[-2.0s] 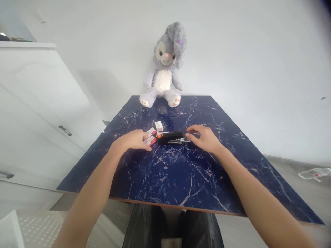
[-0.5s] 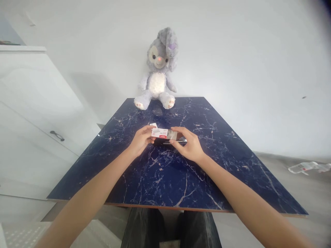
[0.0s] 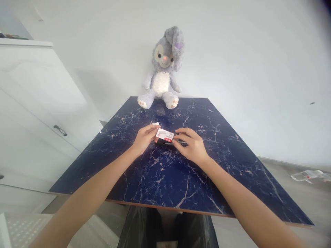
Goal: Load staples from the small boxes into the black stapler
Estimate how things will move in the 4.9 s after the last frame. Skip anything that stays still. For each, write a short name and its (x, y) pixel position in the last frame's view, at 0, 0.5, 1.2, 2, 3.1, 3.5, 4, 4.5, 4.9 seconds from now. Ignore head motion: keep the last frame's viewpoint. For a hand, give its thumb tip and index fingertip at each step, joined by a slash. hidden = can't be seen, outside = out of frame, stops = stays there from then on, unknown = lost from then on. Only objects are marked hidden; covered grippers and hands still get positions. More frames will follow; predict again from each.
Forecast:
red and white staple box: (165, 136) (164, 135) (162, 132) (167, 133) (167, 155) stops
strip of metal staples: hidden hidden (183, 133) (184, 138) (190, 135) (192, 134) hidden hidden hidden
left hand: (159, 130)/(160, 129) (158, 130)/(159, 128) (157, 130)/(157, 126) (157, 128)/(160, 129) (167, 146)/(165, 144) (160, 137)/(162, 134) (161, 142)/(165, 133) (161, 144)/(164, 132) (160, 144)/(163, 130)
right hand: (175, 140)/(173, 140) (176, 141)/(175, 141) (183, 133)/(183, 133) (182, 132)/(179, 135) (196, 125)/(194, 121) (189, 136)/(187, 133) (182, 141)/(178, 140) (187, 139)/(183, 134) (192, 139)/(185, 135)

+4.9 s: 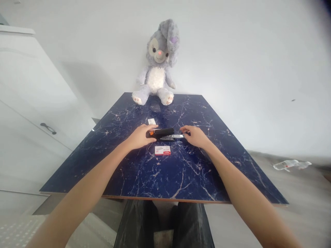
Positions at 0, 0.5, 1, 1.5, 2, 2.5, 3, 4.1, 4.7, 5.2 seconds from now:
black stapler with orange tab: (164, 134) (163, 134) (163, 134) (163, 134) (166, 134) (170, 138) stops
red and white staple box: (162, 150) (162, 150) (162, 150) (162, 150) (162, 150) (162, 150) (162, 150) (168, 159) (162, 140) (163, 143)
red and white staple box: (155, 130) (155, 130) (155, 130) (155, 130) (155, 130) (155, 130) (158, 132) (166, 152) stops
left hand: (156, 140)/(158, 126) (156, 140)/(159, 126) (157, 140)/(159, 128) (157, 140)/(159, 128) (153, 133)/(155, 131) (162, 146)/(165, 144) (160, 140)/(163, 136) (167, 170)/(167, 154) (162, 136)/(163, 129) (163, 153)/(164, 127)
right hand: (187, 135)/(180, 131) (177, 135)/(174, 136) (176, 135)/(175, 137) (176, 136)/(173, 137) (174, 142)/(174, 138) (179, 137)/(175, 137) (177, 139)/(172, 132) (177, 139)/(173, 134) (176, 139)/(173, 136) (177, 140)/(171, 132)

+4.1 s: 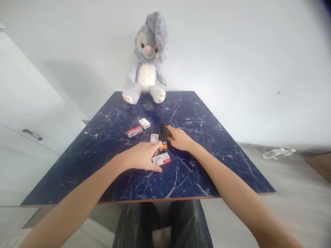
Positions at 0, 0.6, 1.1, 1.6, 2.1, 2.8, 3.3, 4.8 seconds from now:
red and white staple box: (161, 158) (154, 139) (157, 142) (159, 145) (158, 148) stops
red and white staple box: (134, 132) (134, 132) (134, 132) (134, 132) (136, 129) (155, 134) (155, 138) (150, 141)
left hand: (160, 170)/(160, 154) (154, 136)/(155, 128) (156, 153)/(156, 126) (160, 155)/(160, 128) (133, 123)/(133, 118) (155, 139)/(155, 132) (151, 136)/(155, 133) (152, 142)/(148, 141)
right hand: (170, 137)/(165, 133) (170, 137)/(165, 135) (170, 138)/(164, 130) (170, 137)/(164, 133) (170, 135)/(163, 131) (170, 137)/(166, 135) (163, 136)/(162, 119) (159, 143)/(150, 135)

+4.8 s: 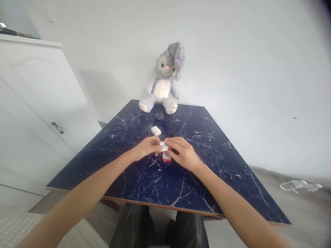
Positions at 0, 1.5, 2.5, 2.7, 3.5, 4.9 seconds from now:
black stapler with orange tab: hidden (174, 147) (174, 145) (175, 144) (219, 130) (220, 127)
red and white staple box: (164, 146) (165, 148) (166, 151) (167, 150) (212, 133) hidden
small white box: (156, 131) (156, 131) (156, 131) (156, 131) (156, 131) (209, 129)
left hand: (164, 148)/(159, 146) (164, 155)/(169, 145) (167, 164)/(167, 138) (168, 162)/(167, 136) (213, 143)/(211, 126) (209, 125)/(210, 126)
right hand: (169, 150)/(163, 142) (177, 140)/(174, 142) (172, 143)/(175, 147) (173, 142)/(177, 147) (213, 131)/(221, 132) (214, 134)/(215, 130)

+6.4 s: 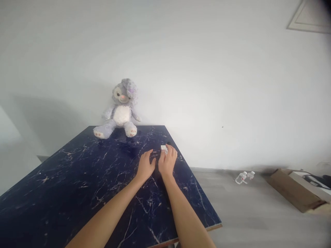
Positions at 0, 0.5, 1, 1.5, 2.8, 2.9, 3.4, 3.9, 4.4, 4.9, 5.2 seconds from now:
black stapler with orange tab: (170, 151) (169, 155) (169, 155) (167, 152) (80, 163) (70, 164) (70, 171) (68, 172) (57, 175) (50, 177) (46, 181)
red and white staple box: (164, 155) (164, 156) (164, 156) (164, 156) (70, 163) (72, 165) (73, 163) (70, 165) (56, 163) (67, 159) (74, 162)
small white box: (164, 148) (164, 148) (164, 148) (164, 148) (75, 158) (78, 157) (82, 157) stops
left hand: (154, 160)/(153, 150) (130, 167)/(129, 161) (124, 165)/(125, 160) (85, 165)/(89, 159) (64, 167)/(67, 163) (64, 168)/(66, 163) (65, 170)/(66, 163) (65, 169)/(64, 163) (46, 167)/(50, 162) (55, 165)/(59, 160) (61, 167)/(66, 163)
right hand: (165, 153)/(166, 146) (135, 170)/(132, 166) (141, 165)/(137, 160) (169, 154)/(168, 156) unknown

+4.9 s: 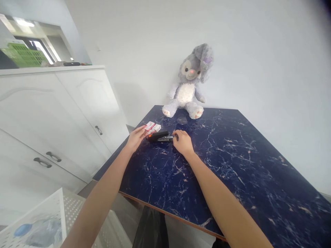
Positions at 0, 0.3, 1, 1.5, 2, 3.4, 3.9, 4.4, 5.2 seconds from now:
black stapler with orange tab: (160, 137) (167, 140) (167, 140) (167, 140) (167, 140) (167, 140) (167, 140) (165, 139) (162, 139)
red and white staple box: (149, 127) (153, 130) (159, 135) (159, 135) (159, 135) (160, 136) (147, 134) hidden hidden
left hand: (145, 129)/(146, 126) (150, 131)/(150, 129) (156, 136)/(157, 132) (156, 137)/(157, 133) (155, 136)/(157, 132) (158, 139)/(158, 132) (140, 135)/(141, 134) (153, 140)/(154, 135) (155, 141)/(156, 132)
right hand: (176, 137)/(172, 136) (171, 136)/(167, 134) (170, 132)/(169, 129) (170, 132)/(170, 129) (169, 133)/(167, 129) (168, 135)/(164, 132) (179, 137)/(182, 128) (174, 140)/(177, 129) (169, 143)/(169, 131)

